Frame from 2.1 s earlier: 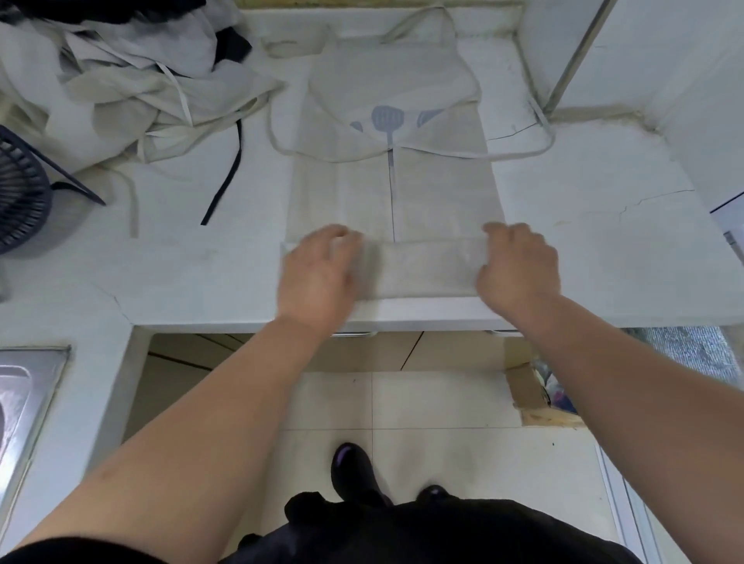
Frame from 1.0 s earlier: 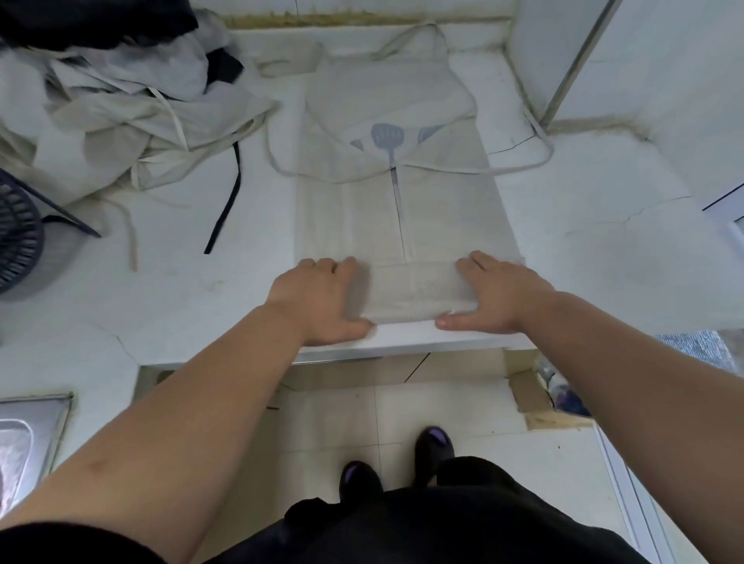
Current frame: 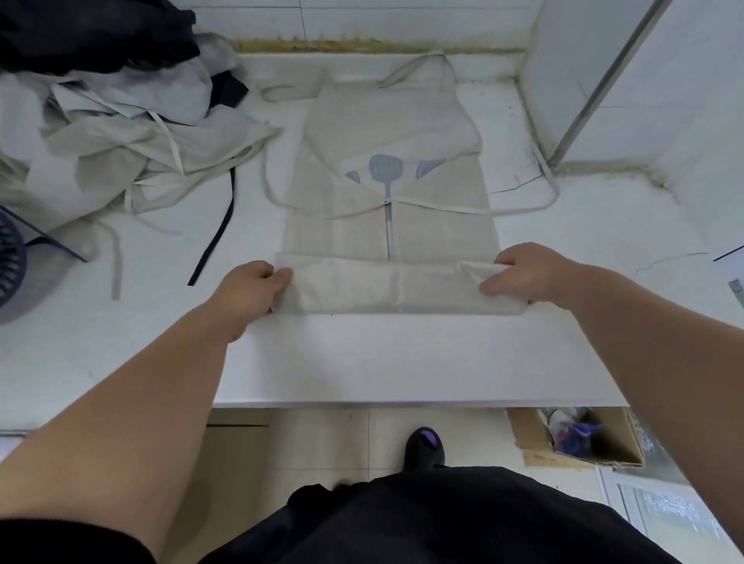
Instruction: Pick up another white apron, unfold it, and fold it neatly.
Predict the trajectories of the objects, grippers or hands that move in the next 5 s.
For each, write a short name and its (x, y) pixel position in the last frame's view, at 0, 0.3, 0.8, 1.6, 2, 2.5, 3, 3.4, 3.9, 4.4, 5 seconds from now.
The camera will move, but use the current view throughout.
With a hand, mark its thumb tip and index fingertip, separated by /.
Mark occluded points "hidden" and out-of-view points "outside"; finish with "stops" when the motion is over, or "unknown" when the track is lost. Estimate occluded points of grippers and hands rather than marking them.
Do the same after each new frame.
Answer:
white apron with utensil print: (391, 203) (393, 201) (395, 201) (400, 190) (398, 177) (393, 175) (392, 173) (394, 174) (395, 156) (394, 158) (398, 149)
left hand: (288, 268)/(285, 287) (280, 262)/(271, 277) (380, 282)/(370, 248) (357, 284)/(364, 271) (347, 246)/(344, 249) (341, 221)/(350, 213) (363, 253)/(347, 206) (366, 259)/(350, 210) (333, 212)/(326, 218) (318, 198)/(321, 159) (373, 194)/(371, 185)
right hand: (483, 291)/(491, 289) (489, 257)/(511, 272) (474, 257)/(503, 239) (415, 280)/(435, 265) (455, 238)/(454, 250) (468, 224)/(461, 206) (400, 249)/(420, 210) (419, 258)/(450, 213) (462, 221)/(467, 218) (449, 205)/(436, 166) (409, 210)/(418, 192)

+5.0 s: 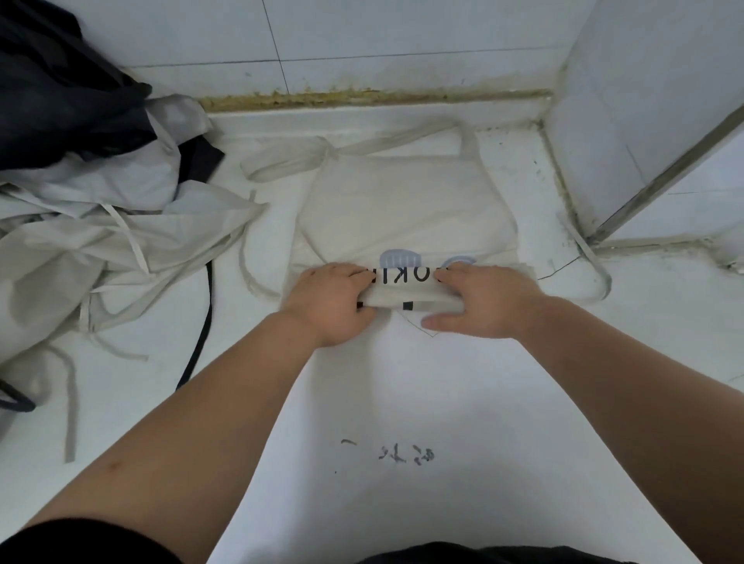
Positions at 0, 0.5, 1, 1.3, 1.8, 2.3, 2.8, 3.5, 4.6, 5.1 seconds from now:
white apron with utensil print: (406, 237) (401, 261) (403, 267) (399, 262) (408, 279) (402, 287) (408, 286) (398, 306) (421, 303) (438, 300)
left hand: (378, 299)/(375, 276) (352, 275)/(362, 263) (389, 323)/(371, 260) (360, 299)/(359, 290) (389, 286)/(393, 249) (379, 305)/(380, 289) (399, 304)/(399, 260) (330, 313)/(306, 275) (349, 298)/(270, 296) (376, 289)/(376, 288)
right hand: (424, 318)/(432, 282) (464, 279)/(468, 271) (420, 334)/(436, 264) (421, 287)/(447, 298) (419, 276)/(425, 255) (421, 291)/(438, 294) (411, 287)/(416, 257) (469, 291)/(488, 275) (504, 301)/(567, 337) (482, 303)/(508, 298)

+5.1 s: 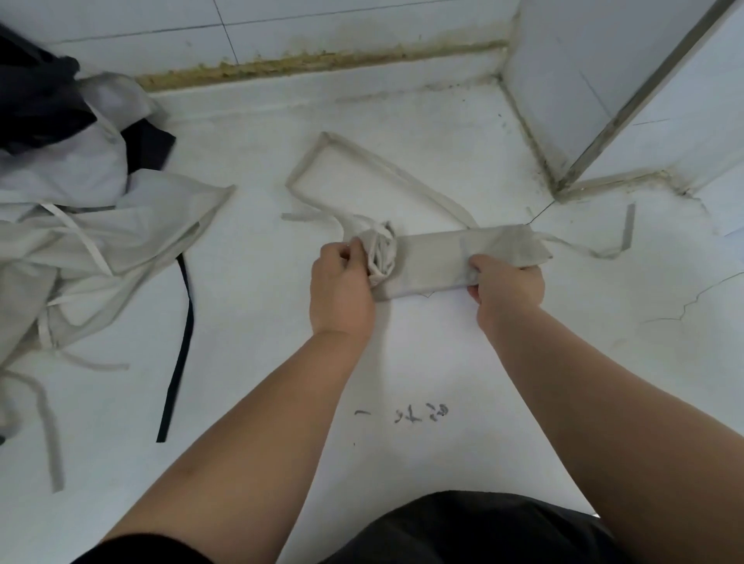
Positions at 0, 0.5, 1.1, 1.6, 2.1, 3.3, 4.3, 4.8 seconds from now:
white apron with utensil print: (428, 261) (415, 270) (411, 277) (418, 280) (418, 283) (413, 279) (422, 282) (418, 283)
left hand: (365, 257)/(364, 258) (354, 279)/(356, 243) (405, 293)/(398, 260) (408, 269)/(397, 259) (412, 252)/(422, 265) (414, 244)/(400, 269) (389, 244)/(399, 253) (378, 245)/(390, 254)
right hand: (471, 256)/(495, 248) (462, 284)/(441, 245) (407, 278)/(403, 251) (416, 250)/(436, 266) (416, 243)/(417, 260) (410, 258)/(401, 246) (455, 250)/(459, 256) (416, 274)/(448, 296)

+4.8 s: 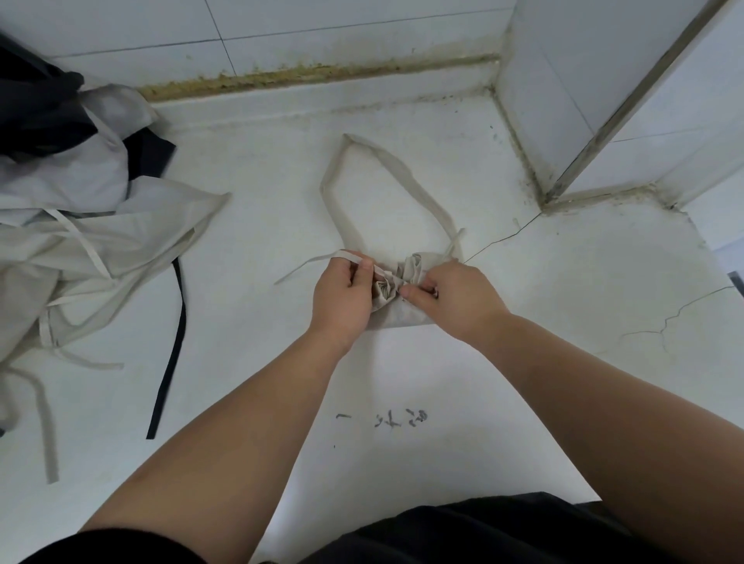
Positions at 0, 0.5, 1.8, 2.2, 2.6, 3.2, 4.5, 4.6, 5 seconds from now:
left hand: (364, 254)/(375, 263) (365, 255)/(377, 264) (371, 276)/(369, 286) (390, 285)/(403, 293) (398, 278)/(392, 296) (370, 277)/(364, 284) (359, 291)/(354, 300) (356, 291)/(349, 304) (347, 295)/(343, 305)
right hand: (400, 282)/(431, 304) (423, 265)/(434, 287) (416, 254)/(447, 289) (404, 251)/(417, 282) (420, 274)/(443, 287) (426, 280)/(419, 282) (445, 284)/(426, 272) (453, 282)/(434, 274) (451, 305)/(433, 296)

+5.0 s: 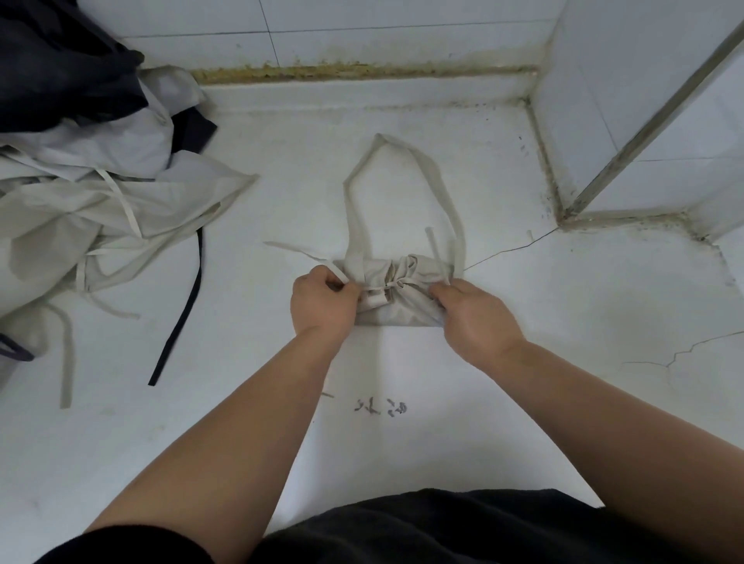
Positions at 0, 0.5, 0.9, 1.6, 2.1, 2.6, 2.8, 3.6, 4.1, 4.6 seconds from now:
white apron with utensil print: (398, 292) (395, 277) (395, 246) (381, 249) (389, 257) (379, 269) (372, 275) (364, 283) (370, 290) (367, 290)
left hand: (349, 282)/(343, 290) (352, 268)/(351, 262) (321, 227)/(335, 232) (370, 239)/(327, 234) (380, 241)/(372, 266) (364, 245)/(358, 251) (351, 241)/(355, 251) (358, 255)/(358, 251) (366, 257)/(360, 263) (367, 255)/(362, 271)
right hand: (449, 306)/(434, 296) (435, 308)/(433, 280) (441, 236)/(441, 249) (390, 239)/(413, 250) (390, 260)/(392, 270) (397, 241)/(404, 208) (383, 232)/(377, 211) (363, 244)/(362, 241) (371, 255)/(371, 249) (376, 264)/(369, 273)

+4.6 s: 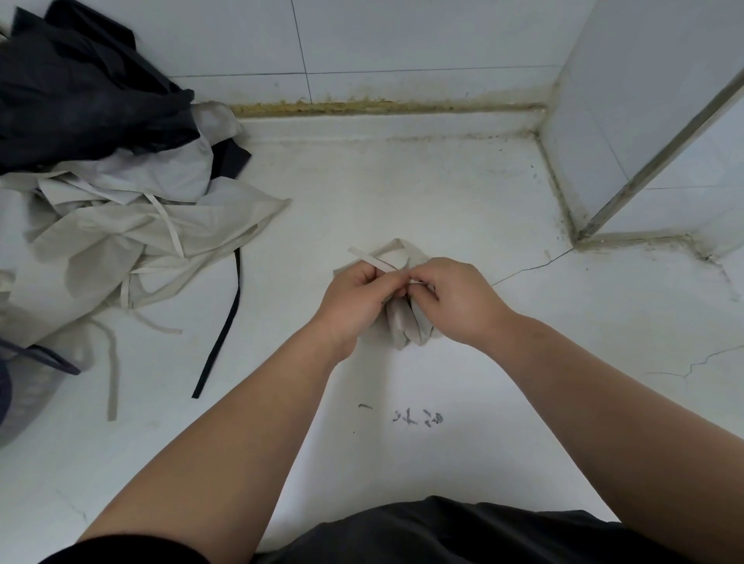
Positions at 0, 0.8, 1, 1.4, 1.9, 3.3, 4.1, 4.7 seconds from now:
white apron with utensil print: (406, 306) (411, 304) (410, 297) (410, 296) (406, 292) (418, 303) (422, 314) (408, 304)
left hand: (407, 273)/(403, 288) (406, 264)/(407, 281) (396, 264)/(404, 263) (358, 286)/(369, 286) (385, 269)/(401, 271) (401, 286)/(399, 274) (410, 294)/(409, 283) (382, 286)/(380, 289)
right hand: (414, 282)/(406, 290) (412, 266)/(419, 282) (423, 251)/(423, 269) (462, 273)/(466, 280) (417, 272)/(412, 283) (416, 277)/(420, 293) (414, 289)/(423, 300) (435, 280)/(421, 278)

